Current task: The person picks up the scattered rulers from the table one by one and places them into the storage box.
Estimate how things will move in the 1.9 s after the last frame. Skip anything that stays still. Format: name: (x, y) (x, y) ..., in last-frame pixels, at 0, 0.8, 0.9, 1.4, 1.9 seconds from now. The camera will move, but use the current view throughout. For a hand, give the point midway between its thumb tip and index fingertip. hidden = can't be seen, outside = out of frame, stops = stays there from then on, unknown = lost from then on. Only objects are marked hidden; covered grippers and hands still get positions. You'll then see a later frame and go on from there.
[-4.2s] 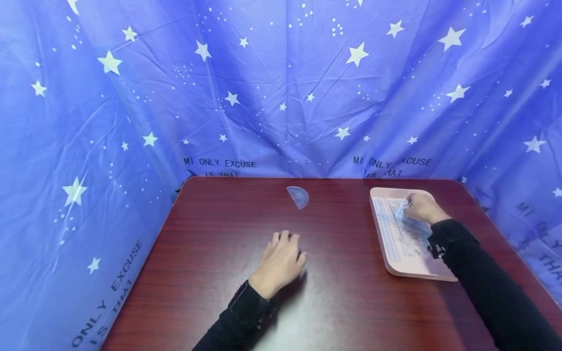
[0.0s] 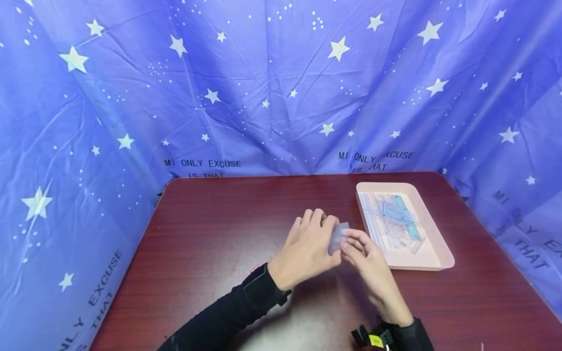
clear semicircular protractor: (338, 237) (346, 230) (356, 223) (391, 208) (389, 212)
left hand: (340, 240) (336, 238) (329, 238) (306, 244) (299, 247)
right hand: (346, 239) (359, 221) (368, 214) (396, 193) (389, 198)

